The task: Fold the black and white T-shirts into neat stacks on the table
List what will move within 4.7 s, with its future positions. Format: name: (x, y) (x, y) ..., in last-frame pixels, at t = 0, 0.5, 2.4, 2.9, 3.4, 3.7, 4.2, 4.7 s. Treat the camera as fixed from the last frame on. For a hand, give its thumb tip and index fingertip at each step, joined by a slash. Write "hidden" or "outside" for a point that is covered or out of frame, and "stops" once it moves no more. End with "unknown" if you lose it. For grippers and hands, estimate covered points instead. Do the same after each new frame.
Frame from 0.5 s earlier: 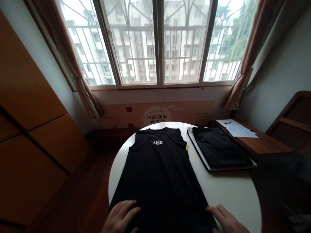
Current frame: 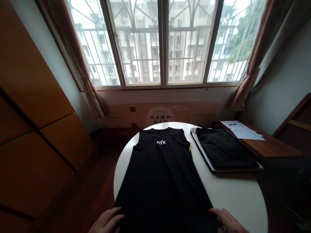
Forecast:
black sleeveless T-shirt with white and yellow print: (163, 173) (164, 176) (164, 170) (161, 167) (161, 165) (161, 164) stops

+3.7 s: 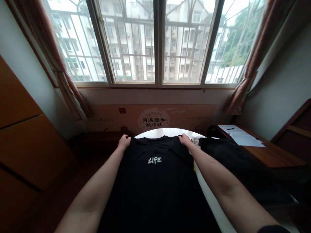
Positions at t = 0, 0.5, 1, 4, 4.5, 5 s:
black sleeveless T-shirt with white and yellow print: (155, 189) (157, 185) (157, 185) (168, 197) (173, 202) (173, 202)
left hand: (129, 138)/(129, 137) (136, 139)/(134, 135) (145, 141)/(144, 138) unknown
right hand: (179, 136)/(181, 137) (177, 137)/(178, 133) (168, 142)/(168, 136) (168, 132)/(168, 133) (174, 137)/(174, 133) outside

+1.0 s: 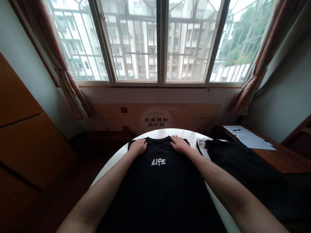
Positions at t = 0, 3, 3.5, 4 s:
black sleeveless T-shirt with white and yellow print: (159, 190) (171, 206) (177, 213) (177, 213)
right hand: (171, 143)/(171, 137) (171, 133)/(171, 134) (178, 139)/(178, 134) outside

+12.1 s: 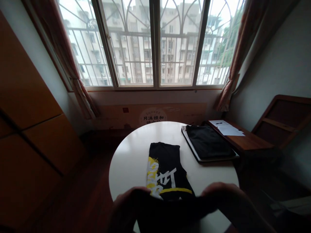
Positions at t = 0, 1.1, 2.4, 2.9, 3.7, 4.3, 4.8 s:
black sleeveless T-shirt with white and yellow print: (169, 184) (167, 170) (167, 169) (167, 169) (166, 166) (165, 164) (175, 166)
right hand: (216, 202)/(205, 197) (175, 145)/(172, 145) (170, 154)/(168, 146) (181, 183)/(175, 170) (189, 193)/(173, 177) (185, 179)/(182, 177) (204, 160)/(201, 161)

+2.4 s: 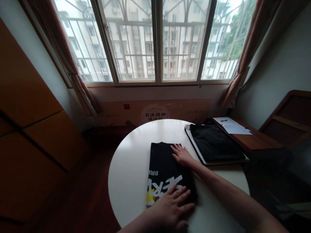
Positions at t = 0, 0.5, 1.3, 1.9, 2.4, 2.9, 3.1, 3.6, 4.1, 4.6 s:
black sleeveless T-shirt with white and yellow print: (169, 173) (169, 173) (168, 169) (168, 167) (179, 172) (229, 164) (218, 118) (210, 140) (210, 141) (207, 142)
left hand: (190, 226)/(196, 203) (154, 205)/(165, 198) (148, 192)/(156, 191) (148, 188)/(157, 181) (167, 169)/(168, 171) (213, 118)/(206, 120) (215, 98)/(208, 98) (207, 152)/(212, 153) (210, 164)/(214, 156) (178, 157)/(177, 147)
right hand: (173, 155)/(171, 146) (185, 189)/(178, 174) (193, 200)/(176, 181) (189, 185)/(185, 182) (213, 170)/(208, 168) (254, 116)/(246, 113) (252, 96)/(246, 94) (238, 152)/(230, 149) (242, 156)/(229, 149) (201, 137)/(202, 129)

